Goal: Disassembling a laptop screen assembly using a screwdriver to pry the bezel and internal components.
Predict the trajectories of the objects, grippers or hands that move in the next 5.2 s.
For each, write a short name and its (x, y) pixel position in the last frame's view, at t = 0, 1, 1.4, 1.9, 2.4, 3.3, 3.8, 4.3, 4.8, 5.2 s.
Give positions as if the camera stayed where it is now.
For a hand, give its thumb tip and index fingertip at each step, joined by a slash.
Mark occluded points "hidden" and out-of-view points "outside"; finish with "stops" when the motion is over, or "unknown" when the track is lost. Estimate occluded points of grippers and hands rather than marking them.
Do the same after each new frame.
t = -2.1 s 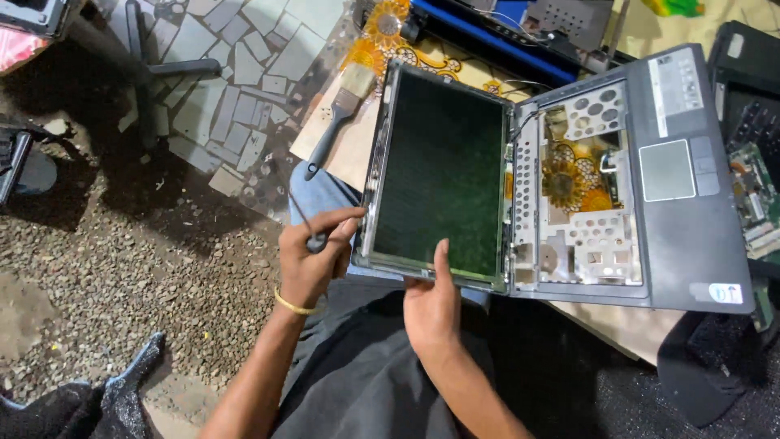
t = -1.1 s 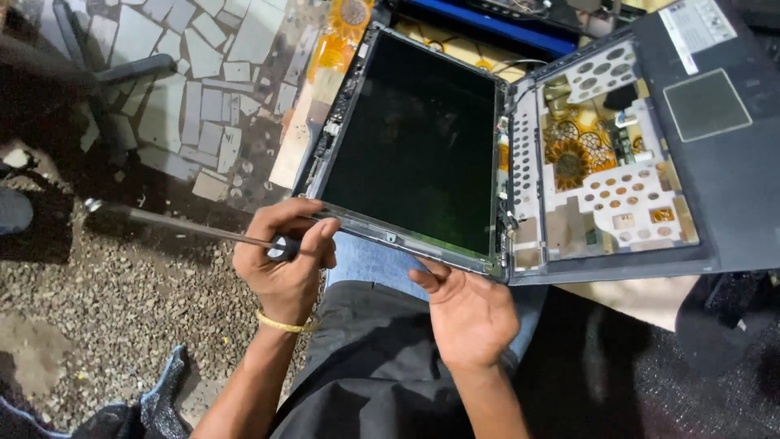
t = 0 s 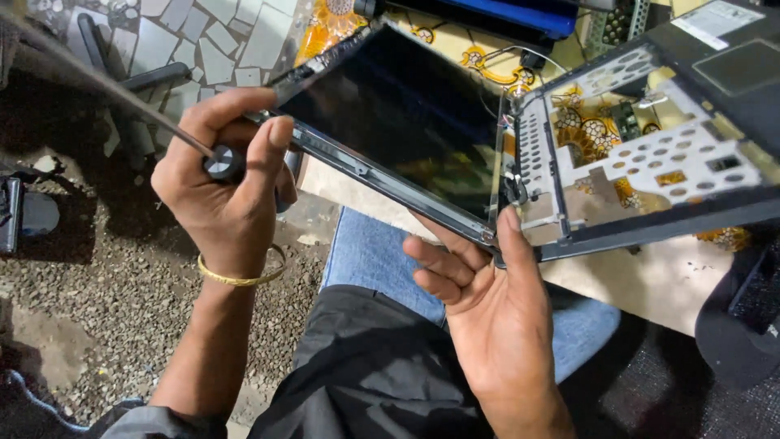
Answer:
blue-handled screwdriver: (210, 154) (244, 140) (228, 149) (223, 155) (236, 177) (286, 212) (246, 143) (254, 131) (230, 125) (228, 140)
left hand: (281, 114)/(269, 103) (293, 123)/(292, 133) (286, 130)/(280, 125) (286, 140)/(293, 148) (284, 182)/(295, 171) (319, 215)/(321, 216) (293, 152)/(291, 164) (295, 140)/(290, 166) (274, 144)/(272, 167) (287, 155)/(279, 177)
right hand: (511, 222)/(455, 206) (498, 236)/(460, 243) (496, 238)/(448, 241) (507, 245)/(468, 249) (479, 266)/(428, 261) (482, 259)/(421, 257) (505, 242)/(425, 243) (494, 237)/(412, 236) (478, 244)/(401, 246) (480, 245)/(404, 247)

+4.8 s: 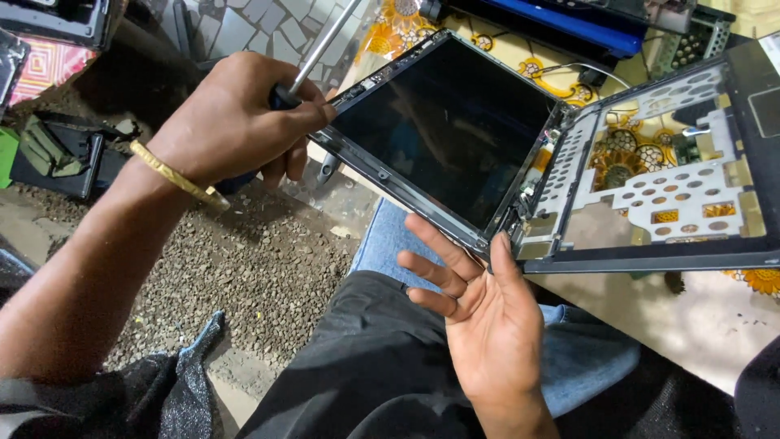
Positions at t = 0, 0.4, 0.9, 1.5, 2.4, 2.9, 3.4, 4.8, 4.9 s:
open partly disassembled gray laptop: (558, 168) (562, 170) (565, 171) (562, 167) (558, 164) (552, 172) (551, 174) (543, 180) (543, 180)
blue-handled screwdriver: (292, 90) (289, 103) (288, 112) (296, 154) (308, 169) (302, 241) (370, 305) (363, 295) (364, 294)
left hand: (328, 114)/(322, 135) (338, 125)/(327, 144) (340, 133)/(333, 150) (333, 169)/(343, 128) (338, 189)/(353, 163) (325, 259)/(342, 219) (319, 368)/(368, 304) (308, 349)/(365, 287) (307, 345)/(366, 288)
right hand: (506, 238)/(429, 229) (508, 240)/(432, 231) (520, 241)/(436, 234) (526, 243)/(448, 238) (509, 250)/(463, 257) (486, 254)/(443, 258) (491, 248)/(478, 261) (475, 255)/(463, 255) (475, 257)/(456, 252)

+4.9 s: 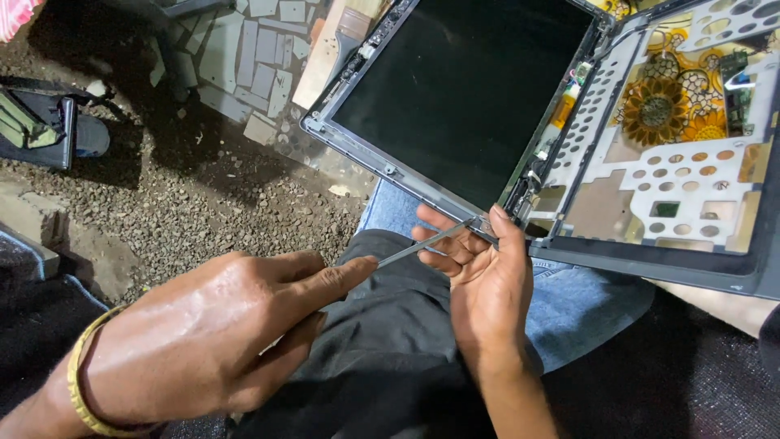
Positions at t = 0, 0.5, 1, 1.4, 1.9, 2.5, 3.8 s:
open partly disassembled gray laptop: (578, 119) (575, 122) (560, 127) (556, 131) stops
blue-handled screwdriver: (379, 265) (382, 270) (392, 262) (394, 254) (397, 271) (392, 271) (380, 285)
left hand: (319, 326)/(380, 257) (339, 334)/(378, 266) (373, 299)/(392, 255) (381, 278)/(400, 241) (395, 291)/(401, 261) (392, 289)/(397, 261) (380, 305)/(388, 276)
right hand: (500, 214)/(477, 210) (491, 212)/(461, 214) (471, 204)/(425, 209) (470, 203)/(427, 204) (471, 203)/(424, 207) (459, 223)/(432, 216) (455, 227)/(440, 224)

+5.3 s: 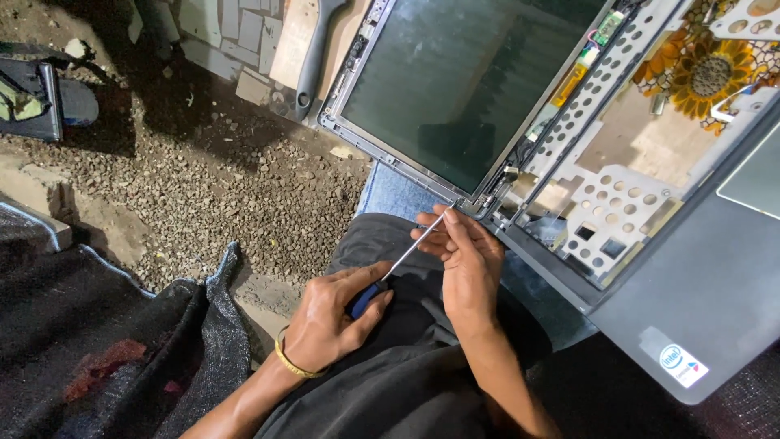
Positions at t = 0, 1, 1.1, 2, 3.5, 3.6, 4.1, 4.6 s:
left hand: (390, 297)/(392, 264) (397, 298)/(400, 271) (395, 298)/(400, 270) (392, 303)/(385, 295) (379, 295)/(369, 295) (386, 301)/(369, 300) (382, 295)/(373, 306) (369, 291)/(366, 291)
right hand: (449, 214)/(434, 207) (453, 213)/(438, 208) (452, 213)/(437, 209) (436, 218)/(427, 219) (436, 220)/(419, 220) (435, 221)/(419, 220) (435, 224)/(419, 221) (428, 223)/(411, 219)

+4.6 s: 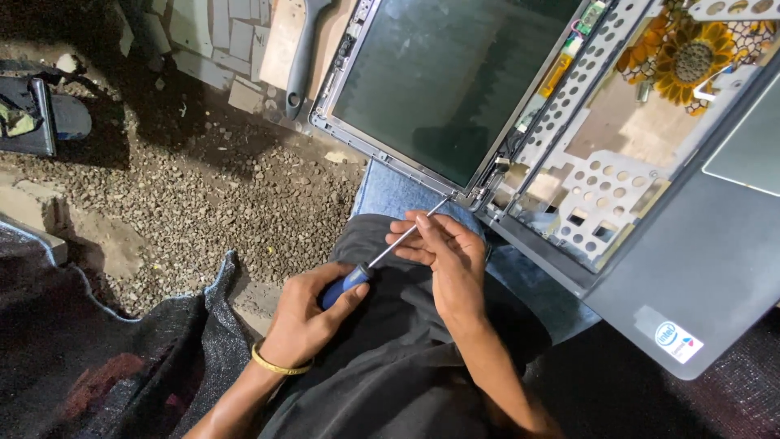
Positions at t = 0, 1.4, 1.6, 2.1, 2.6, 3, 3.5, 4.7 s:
left hand: (365, 289)/(362, 289) (350, 279)/(346, 261) (349, 279)/(346, 266) (358, 286)/(359, 276) (358, 290)/(358, 287) (357, 291)/(358, 286) (361, 292)/(359, 287) (365, 296)/(362, 290)

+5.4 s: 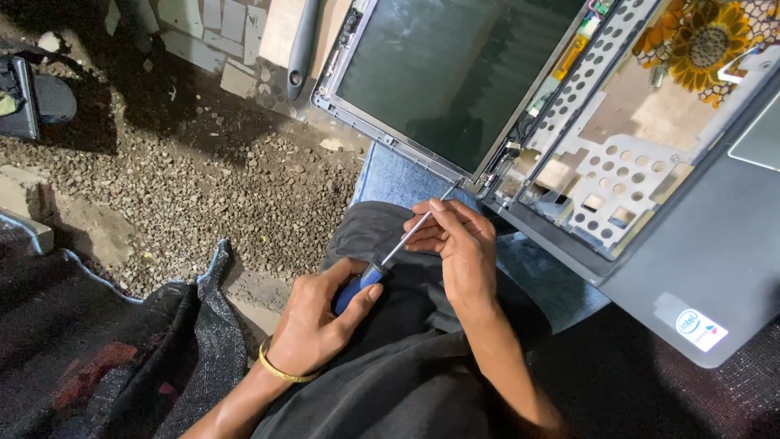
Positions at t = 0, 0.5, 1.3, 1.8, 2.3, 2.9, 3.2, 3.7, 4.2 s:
left hand: (377, 288)/(372, 282) (376, 289)/(373, 284) (369, 285)/(368, 281) (364, 278)/(362, 263) (364, 279)/(362, 263) (365, 280)/(362, 264) (365, 280)/(362, 266) stops

